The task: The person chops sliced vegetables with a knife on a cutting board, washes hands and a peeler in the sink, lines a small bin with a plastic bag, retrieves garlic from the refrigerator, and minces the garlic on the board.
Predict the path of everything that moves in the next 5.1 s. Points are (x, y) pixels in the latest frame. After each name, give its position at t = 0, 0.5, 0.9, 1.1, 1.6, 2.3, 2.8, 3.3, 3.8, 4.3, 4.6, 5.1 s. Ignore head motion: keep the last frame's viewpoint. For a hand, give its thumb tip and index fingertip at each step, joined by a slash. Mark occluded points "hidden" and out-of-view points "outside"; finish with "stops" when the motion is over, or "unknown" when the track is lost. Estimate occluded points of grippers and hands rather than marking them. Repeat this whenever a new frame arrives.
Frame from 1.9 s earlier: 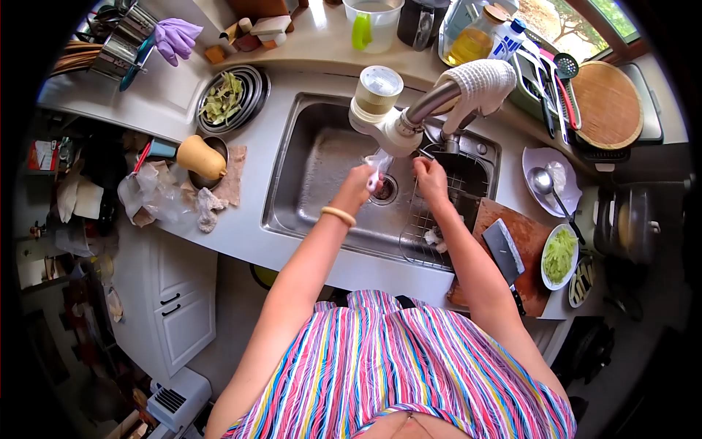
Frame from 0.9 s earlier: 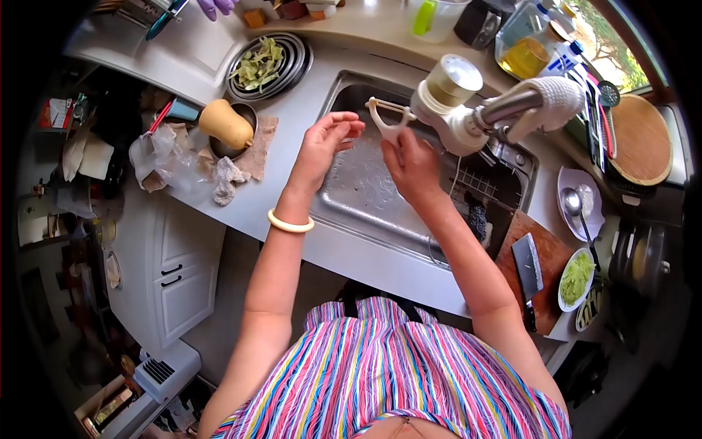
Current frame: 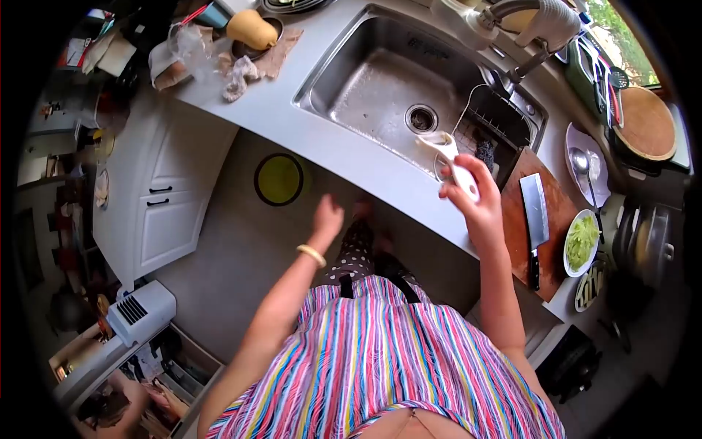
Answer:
white vegetable peeler: (451, 160) (408, 278) (351, 208) (339, 200) (314, 177) hidden hidden hidden hidden hidden hidden hidden
wide white cabinet door: hidden (362, 183) (299, 192) (296, 193) (295, 199) (344, 179) hidden hidden hidden hidden hidden hidden
crumpled whitish dishcloth: (238, 78) (238, 78) (238, 78) (238, 78) (238, 78) (238, 78) (244, 72) (314, 100) (319, 104) (257, 92) (251, 92) (251, 92)
left hand: (337, 207)/(332, 196) (369, 197)/(367, 195) (323, 238)/(324, 231) (319, 241)/(320, 233) (317, 244)/(318, 235) (356, 217)/(357, 205) (243, 84)/(239, 72) (281, 85)/(295, 96) (265, 91)/(289, 84) (235, 75)/(232, 64) (183, 41)/(165, 40) (172, 43)/(168, 37)
right hand: (449, 188)/(456, 162) (403, 266)/(407, 266) (355, 207)/(354, 201) (342, 199)/(342, 194) (312, 176)/(312, 173) (384, 232)/(383, 226) (410, 191)/(407, 184) (315, 83)/(305, 81) (314, 91)/(311, 82) (240, 104)/(253, 95) (209, 44)/(215, 20) (195, 41)/(203, 30)

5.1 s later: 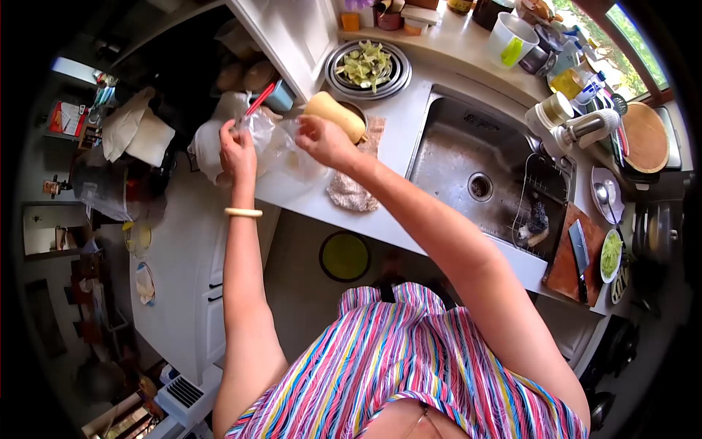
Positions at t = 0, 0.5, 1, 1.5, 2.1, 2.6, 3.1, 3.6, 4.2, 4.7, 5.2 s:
clear plastic bag with eggs: (282, 156) (279, 140) (292, 164) stops
narrow white cabinet door: hidden hidden hidden (302, 210) (283, 216) (270, 233) (272, 232) (272, 232) (282, 221) (274, 230) (271, 232)
crumpled white plastic bag: hidden hidden hidden hidden hidden (277, 223) (282, 222) (314, 218) (335, 248) (277, 214) (281, 219)
left hand: (245, 132)/(236, 123) (250, 128)/(240, 104) (345, 267)/(336, 256) (335, 227)/(334, 226) (320, 247)/(317, 244) (295, 272)/(296, 266) (296, 272)/(296, 269) (299, 270)/(296, 265) (316, 253)/(314, 250) (302, 269)/(301, 266) (296, 272)/(296, 270)
right hand: (298, 139)/(299, 123) (340, 173)/(338, 145) (488, 295)/(487, 282) (438, 316)/(435, 308) (345, 253)/(345, 249) (290, 228)/(284, 222) (281, 212)/(276, 205) (319, 224)/(326, 218) (349, 247)/(348, 248) (285, 227)/(280, 215) (269, 204)/(267, 195)

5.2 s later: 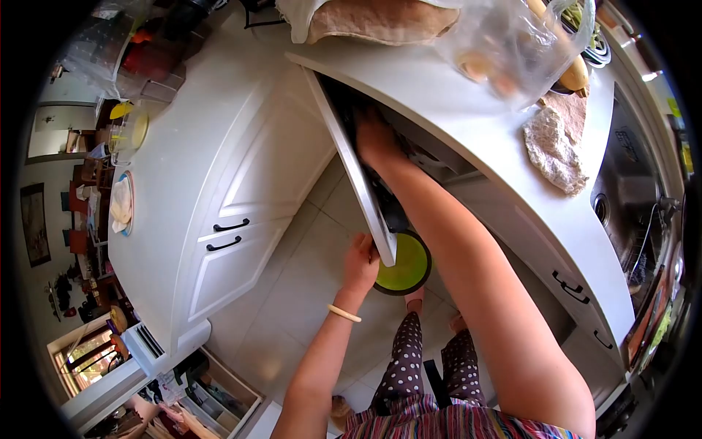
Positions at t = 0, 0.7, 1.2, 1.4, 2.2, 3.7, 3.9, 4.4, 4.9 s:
narrow white cabinet door: (353, 167) (353, 165) (354, 165) (353, 165) (352, 165) (380, 147) (391, 140) (374, 144) (371, 149)
crumpled white plastic bag: (381, 150) (386, 163) (381, 179) (383, 184) hidden hidden hidden hidden hidden
clear plastic bag with green print: hidden hidden hidden hidden hidden (473, 223) (494, 244) (501, 252) (494, 264)
left hand: (376, 246)/(376, 243) (375, 246)/(374, 240) (373, 247)/(375, 241) (376, 247)/(375, 241) (371, 248)/(373, 240) (425, 221)/(422, 216) (442, 215)/(438, 203) (423, 224)/(419, 218) (415, 241)/(408, 225)
right hand: (362, 122)/(361, 108) (408, 154)/(407, 149) (399, 195)/(398, 198) (404, 199)/(403, 204) (366, 153)/(366, 146) (491, 226)/(488, 216) (510, 247)/(504, 242) (500, 259)/(495, 260) (489, 271)/(487, 267)

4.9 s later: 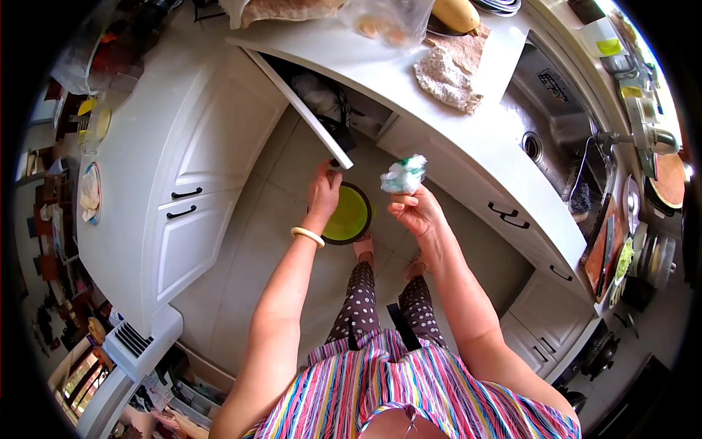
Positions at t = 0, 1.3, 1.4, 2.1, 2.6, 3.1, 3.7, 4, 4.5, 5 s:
narrow white cabinet door: (298, 108) (336, 108) stops
clear plastic bag with green print: (404, 176) (379, 270) (376, 264) (401, 279) (400, 302) (362, 298) (324, 288) (314, 298) (360, 289) (346, 237)
left hand: (339, 174)/(332, 162) (345, 248)/(355, 257) (331, 258)/(340, 261) (359, 297)/(358, 297) (326, 313)/(332, 308) (332, 312)/(324, 304) (278, 308)/(276, 306) (256, 287)/(258, 284) (316, 314)/(318, 309) (313, 244)/(310, 227)
right hand: (401, 183)/(397, 178) (392, 285)/(392, 273) (406, 260)/(407, 259) (448, 263)/(448, 260) (448, 270)/(448, 265) (403, 259)/(404, 248) (374, 272)/(375, 255) (381, 303)/(369, 302) (417, 279)/(410, 273) (385, 222)/(378, 205)

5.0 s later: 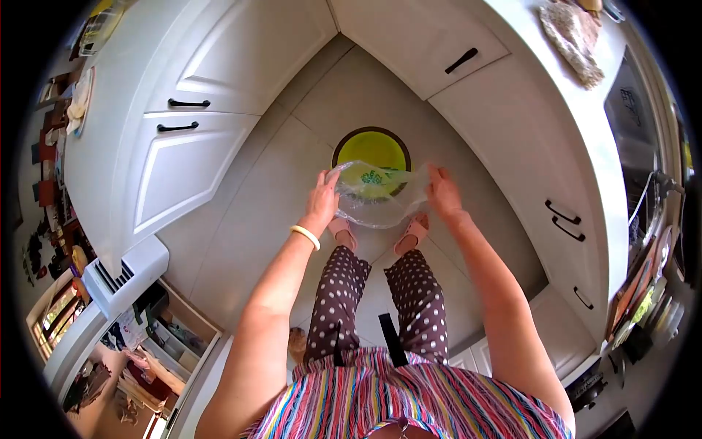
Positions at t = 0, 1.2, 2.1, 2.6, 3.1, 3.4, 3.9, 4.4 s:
clear plastic bag with green print: (380, 193) (371, 163) (369, 163) (373, 172) stops
left hand: (336, 193)/(337, 171) (358, 179)/(362, 162) (363, 170)/(357, 162) (308, 293)/(308, 288) (161, 255)/(157, 247) (213, 230)/(212, 227) (254, 219)/(256, 220) (379, 250)/(374, 238)
right hand: (432, 187)/(429, 164) (372, 178)/(381, 170) (366, 173)/(366, 166) (442, 246)/(446, 245) (479, 292)/(478, 294) (457, 333)/(453, 330) (436, 364)/(432, 364) (504, 365)/(501, 362)

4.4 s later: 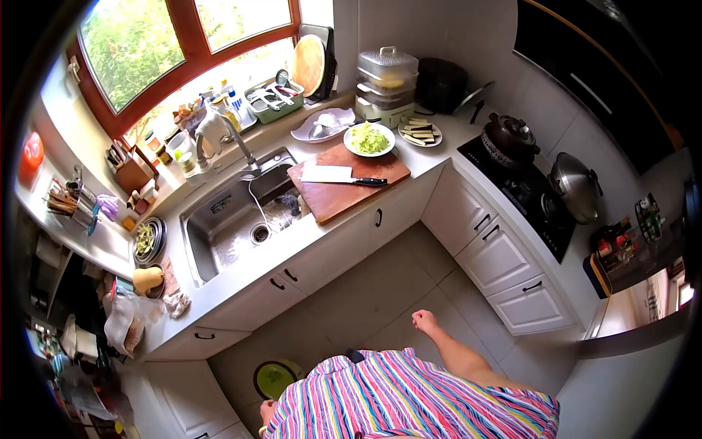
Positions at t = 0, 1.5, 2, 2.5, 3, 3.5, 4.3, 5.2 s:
left hand: (276, 402)/(273, 402) (320, 340)/(320, 341) (318, 314)/(316, 319) (318, 316)/(316, 320) (317, 310)/(317, 314) (342, 333)/(342, 337) outside outside
right hand: (413, 316)/(411, 318) (375, 120)/(371, 121) (368, 121)/(363, 120) (377, 134)/(374, 133) (392, 147)/(391, 145) (362, 134)/(365, 135) unknown

